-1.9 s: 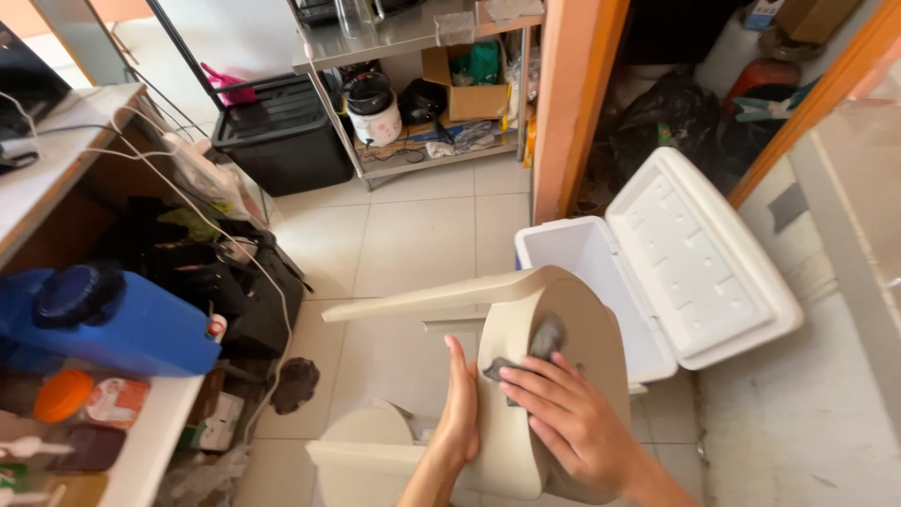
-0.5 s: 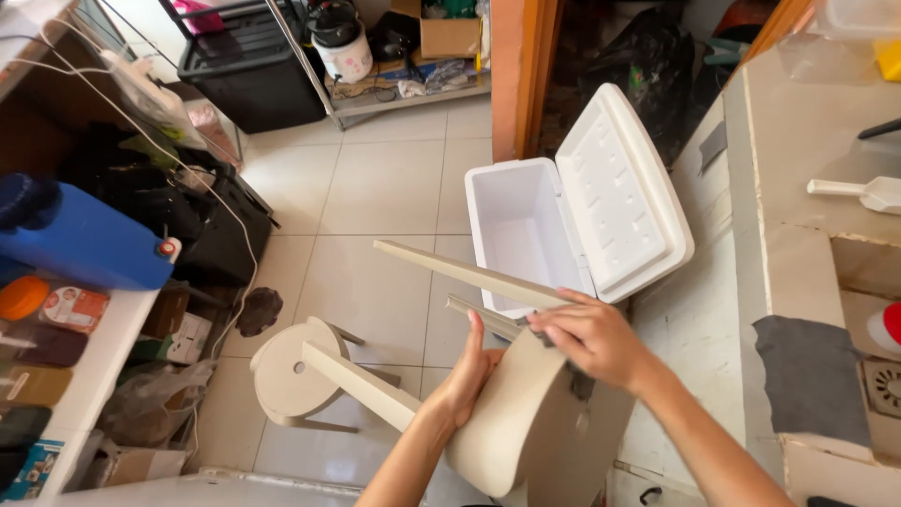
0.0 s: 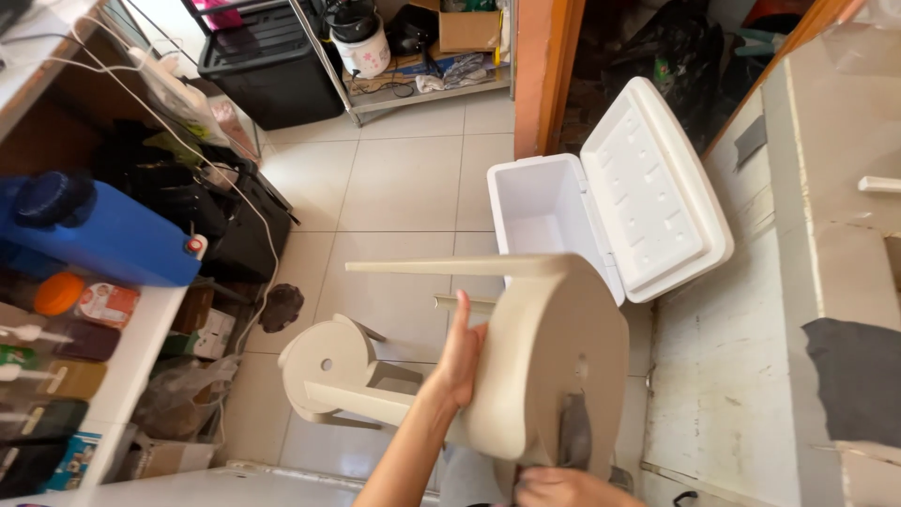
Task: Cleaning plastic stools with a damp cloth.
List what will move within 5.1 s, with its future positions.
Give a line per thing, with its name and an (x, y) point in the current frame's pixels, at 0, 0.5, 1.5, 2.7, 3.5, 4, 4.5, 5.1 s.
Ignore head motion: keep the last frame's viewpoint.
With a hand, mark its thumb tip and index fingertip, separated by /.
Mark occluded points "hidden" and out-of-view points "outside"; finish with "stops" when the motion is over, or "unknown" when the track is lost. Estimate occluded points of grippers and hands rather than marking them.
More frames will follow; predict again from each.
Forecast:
beige plastic stool: (514, 366) (474, 337) (491, 305) (527, 385) (511, 383) (492, 393) (536, 396) (522, 411)
gray cleaning cloth: (570, 437) (618, 339) (707, 404) (586, 369) (571, 379) (594, 371) (563, 378) (557, 421)
left hand: (460, 294)/(523, 322) (394, 259)/(478, 275) (375, 268)/(436, 270) (425, 311)/(449, 349) (460, 349)/(493, 372) (451, 404)/(449, 388) (496, 407)/(479, 366) (459, 372)/(503, 369)
right hand: (543, 484)/(539, 492) (609, 359)/(655, 315) (721, 406)/(729, 385) (588, 376)/(597, 382) (590, 393)/(581, 372) (606, 369)/(587, 365) (573, 363)/(563, 398) (563, 433)/(554, 404)

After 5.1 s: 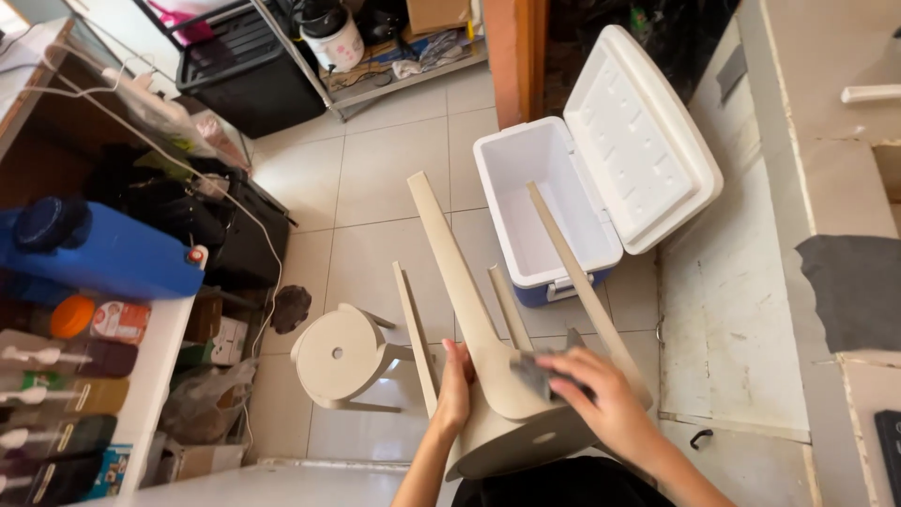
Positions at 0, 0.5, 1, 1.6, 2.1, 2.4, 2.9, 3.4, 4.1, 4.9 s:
beige plastic stool: (514, 373) (505, 372) (489, 367) (493, 394) (460, 374) (459, 362) (447, 367) (436, 369) (526, 371) (502, 383)
gray cleaning cloth: (546, 375) (500, 342) (438, 324) (470, 403) (580, 345) (499, 375) (520, 353) (546, 323) (537, 380) (583, 349)
left hand: (447, 341)/(492, 336) (451, 372)/(481, 377) (489, 395)/(483, 373) (494, 423)/(486, 382) (408, 404)/(406, 375) (442, 404)/(427, 382) (431, 390)/(415, 373) (327, 380)/(352, 365) (485, 355)/(484, 364) (457, 361)/(490, 359)
right hand: (553, 385)/(542, 358) (479, 396)/(456, 371) (450, 350)/(431, 356) (523, 403)/(474, 396) (609, 376)/(575, 330) (505, 481)/(468, 399) (526, 426)/(506, 384) (558, 316)/(529, 323) (531, 353)/(545, 381) (588, 351)/(568, 334)

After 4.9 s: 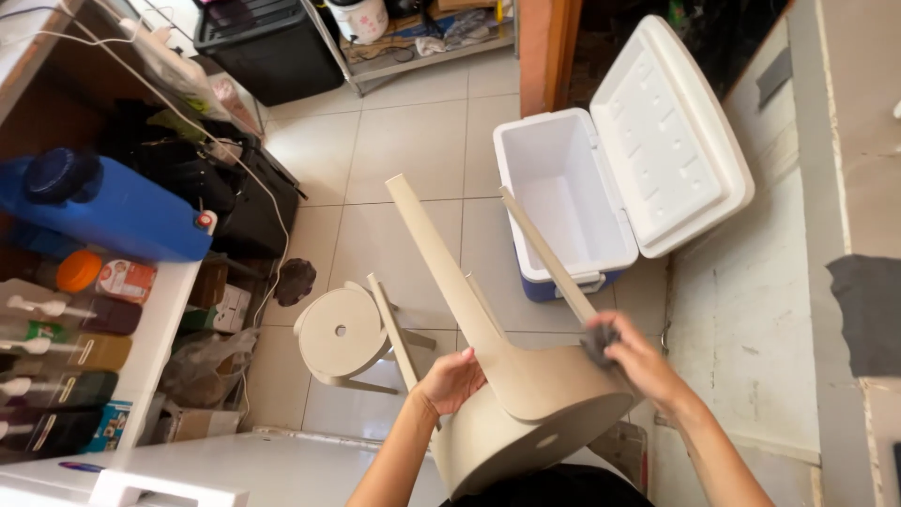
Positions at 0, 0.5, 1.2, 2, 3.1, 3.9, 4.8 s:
beige plastic stool: (514, 373) (494, 369) (502, 387) (497, 384) (502, 369) (510, 396) (542, 380)
gray cleaning cloth: (601, 346) (502, 379) (441, 289) (627, 345) (447, 234) (585, 293) hidden
left hand: (471, 347)/(504, 348) (448, 326)/(510, 341) (515, 404)/(530, 375) (471, 384)/(501, 378) (507, 431)/(522, 407) (478, 405)/(498, 394) (469, 319)/(505, 337)
right hand: (606, 350)/(586, 330) (517, 419)/(506, 376) (443, 307)/(434, 297) (644, 341)/(638, 330) (437, 233)/(435, 233) (617, 285)/(595, 287) (641, 365)/(625, 362)

